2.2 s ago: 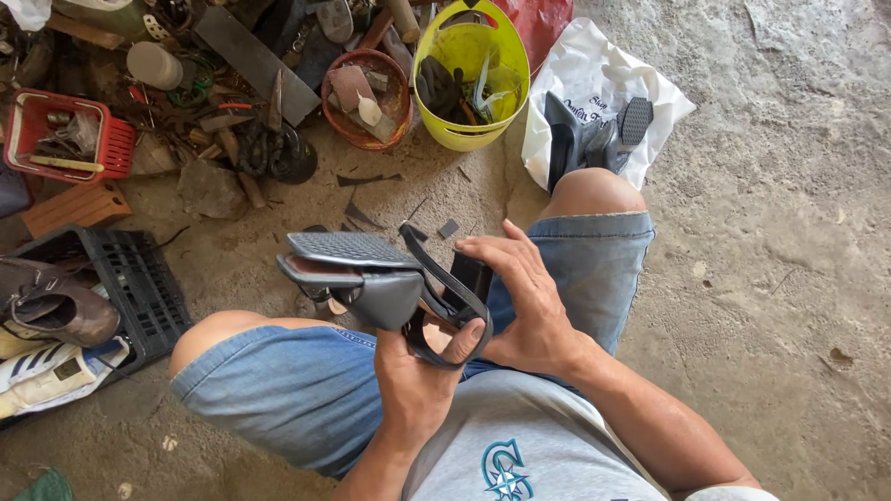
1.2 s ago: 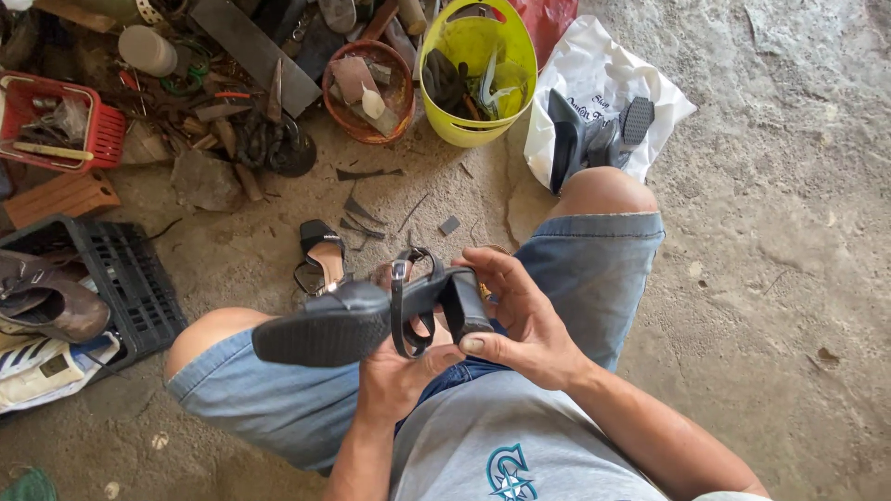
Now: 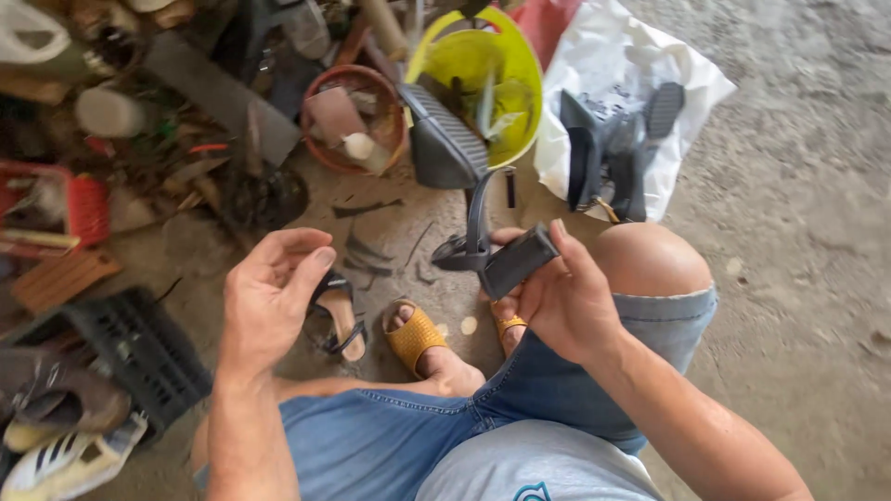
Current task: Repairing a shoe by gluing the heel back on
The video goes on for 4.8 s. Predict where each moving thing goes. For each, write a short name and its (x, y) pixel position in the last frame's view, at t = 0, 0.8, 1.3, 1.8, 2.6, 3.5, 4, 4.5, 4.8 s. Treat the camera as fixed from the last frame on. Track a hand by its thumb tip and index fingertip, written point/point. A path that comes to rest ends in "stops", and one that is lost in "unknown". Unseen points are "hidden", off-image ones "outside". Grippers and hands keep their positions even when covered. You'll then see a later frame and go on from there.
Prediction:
black block-heel sandal: (471, 195) (491, 205) (508, 203) (481, 203) (519, 277) (467, 262) (525, 255) (596, 241) (627, 263)
large scissors with black wrapped handles: (255, 164) (255, 164) (255, 164) (255, 164) (255, 164) (255, 164) (254, 183) (227, 246) (450, 413)
left hand: (331, 252)/(324, 236) (517, 309)/(494, 275) (512, 298)/(511, 294) (486, 320)/(459, 251) (399, 325)/(394, 298) (271, 214)/(242, 204) (278, 219)/(253, 227) (304, 269)/(281, 262) (453, 427)/(453, 387)
right hand: (562, 226)/(495, 235) (580, 222)/(512, 255) (587, 223)/(520, 245) (507, 295)/(489, 266) (535, 341)/(573, 279) (552, 315)/(529, 280) (632, 290)/(542, 312) (655, 337)/(589, 311) (618, 359)/(557, 311)

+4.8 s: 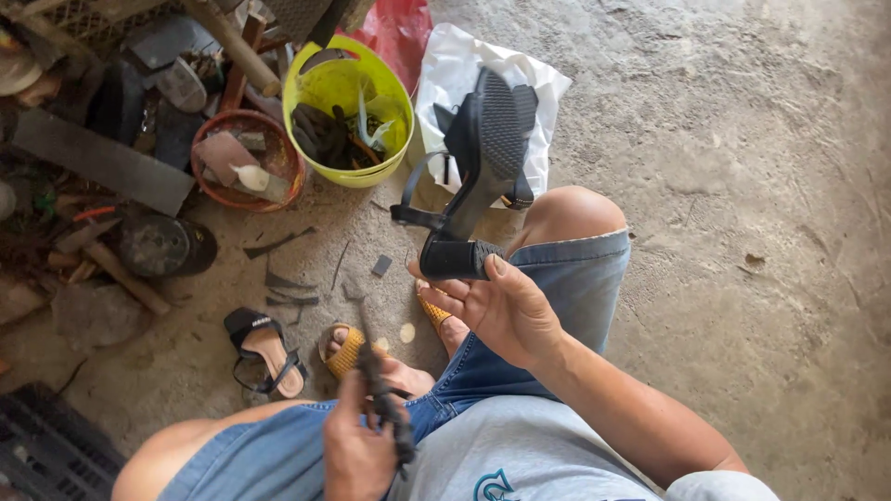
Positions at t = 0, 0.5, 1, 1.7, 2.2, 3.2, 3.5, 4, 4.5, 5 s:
black block-heel sandal: (476, 184) (500, 195) (506, 202) (506, 205) (480, 205) (408, 307) (403, 310) (406, 310) (393, 320) (394, 317)
large scissors with black wrapped handles: (373, 373) (454, 369) (457, 370) (455, 377) (453, 373) (445, 425) (452, 408) (459, 400) (454, 390) (448, 387)
left hand: (391, 402)/(382, 364) (457, 430)/(432, 366) (458, 434)/(435, 365) (454, 419)/(432, 372) (449, 419)/(441, 396) (439, 496)/(423, 420) (451, 488)/(426, 404) (452, 479)/(429, 399) (455, 464)/(426, 382) (436, 453)/(425, 381)
right hand: (489, 261)/(439, 245) (499, 307)/(460, 259) (490, 334)/(463, 268) (489, 340)/(470, 264) (474, 321)/(469, 255) (520, 341)/(450, 279) (519, 352)/(460, 272) (518, 350)/(467, 269) (506, 357)/(456, 275) (509, 356)/(465, 270)

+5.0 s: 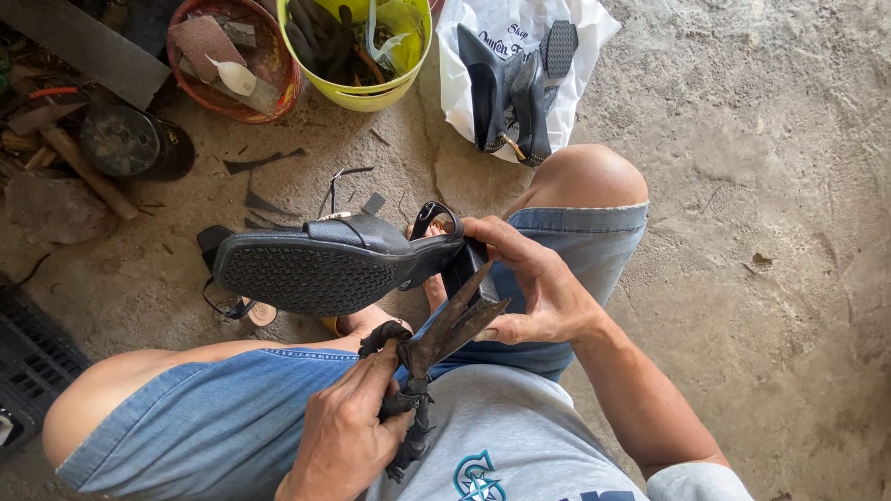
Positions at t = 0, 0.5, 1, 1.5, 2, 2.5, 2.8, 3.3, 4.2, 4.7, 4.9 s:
black block-heel sandal: (369, 267) (369, 272) (370, 268) (369, 272) (372, 260) (376, 222) (475, 235) (463, 263) stops
large scissors with black wrapped handles: (418, 356) (421, 351) (418, 350) (418, 350) (407, 370) (407, 393) (371, 376) (379, 398) (405, 378) (415, 342) (428, 334)
left hand: (399, 410)/(398, 337) (411, 406)/(394, 328) (408, 403)/(394, 336) (407, 402)/(399, 334) (398, 400)/(401, 355) (380, 412)/(406, 363) (355, 407)/(358, 353) (359, 409)/(360, 369) (375, 398)/(364, 359) (385, 386)/(369, 297) (385, 375)/(384, 279)
right hand: (492, 332)/(460, 226) (476, 332)/(451, 229) (472, 322)/(457, 227) (464, 327)/(448, 231) (495, 299)/(440, 232) (501, 274)/(453, 210) (466, 283)/(489, 180) (540, 318)/(511, 186) (513, 327)/(502, 187) (510, 352)/(515, 206) (517, 348)/(520, 207)

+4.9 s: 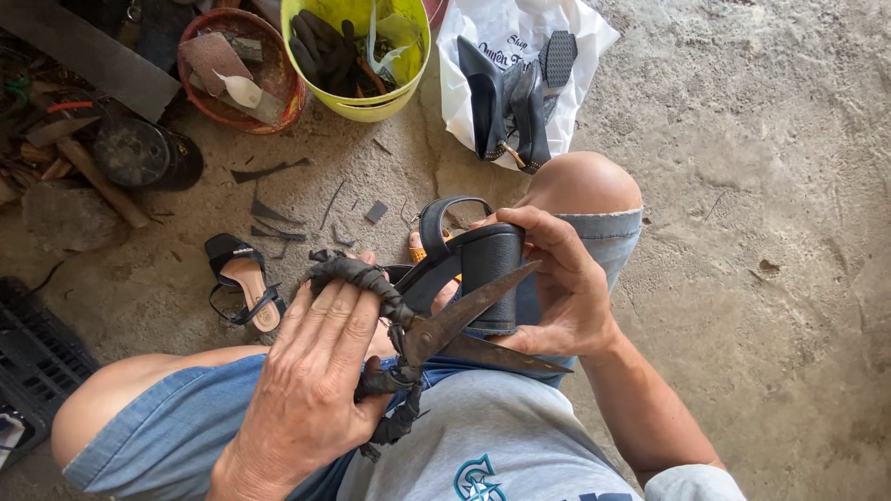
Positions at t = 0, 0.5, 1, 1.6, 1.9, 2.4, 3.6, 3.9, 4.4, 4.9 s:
black block-heel sandal: (451, 274) (451, 256) (387, 233) (425, 192) (437, 204) (484, 189) (496, 202) (486, 199) (410, 176) (408, 259)
large scissors with black wrapped handles: (422, 341) (386, 346) (259, 333) (176, 416) (378, 371) (389, 369) (387, 363) (385, 363) (357, 352) (356, 364)
left hand: (380, 381)/(378, 286) (351, 383)/(333, 301) (337, 357)/(320, 322) (266, 412)/(260, 368) (366, 420)/(355, 366) (383, 416)/(362, 363) (378, 402)/(369, 353) (377, 410)/(365, 352) (360, 395)/(352, 352) (336, 400)/(325, 354)
right hand: (505, 354)/(509, 216) (492, 347)/(524, 207) (490, 216)/(467, 199) (466, 270)/(394, 277) (483, 261)/(389, 273) (461, 302)/(410, 241) (434, 336)/(417, 246) (430, 331)/(414, 247) (414, 287)/(427, 225) (452, 288)/(465, 180)

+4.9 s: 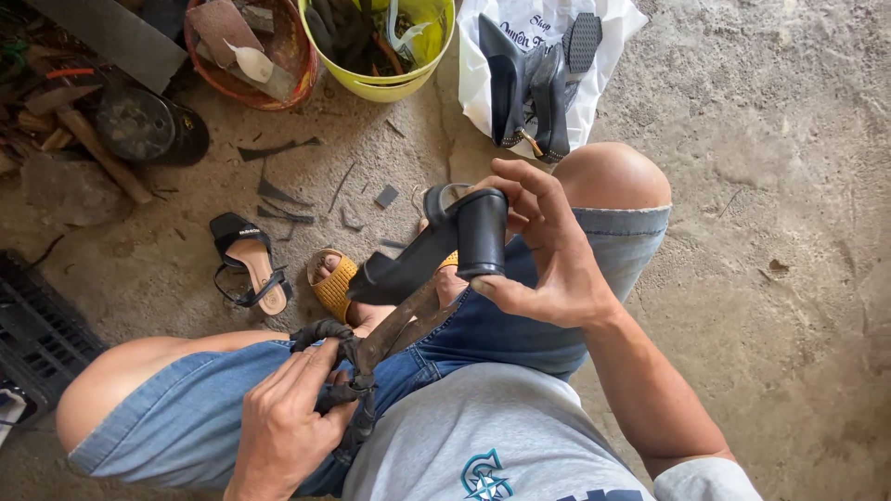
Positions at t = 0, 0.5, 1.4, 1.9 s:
black block-heel sandal: (434, 250) (433, 269) (435, 267) (440, 270)
large scissors with black wrapped handles: (369, 352) (383, 356) (402, 363) (410, 362)
left hand: (347, 388)/(338, 341) (359, 391)/(350, 347) (367, 416)/(363, 348) (373, 411)/(373, 344)
right hand: (480, 283)/(498, 169) (478, 309)/(485, 184) (498, 312)/(496, 185) (496, 327)/(493, 195)

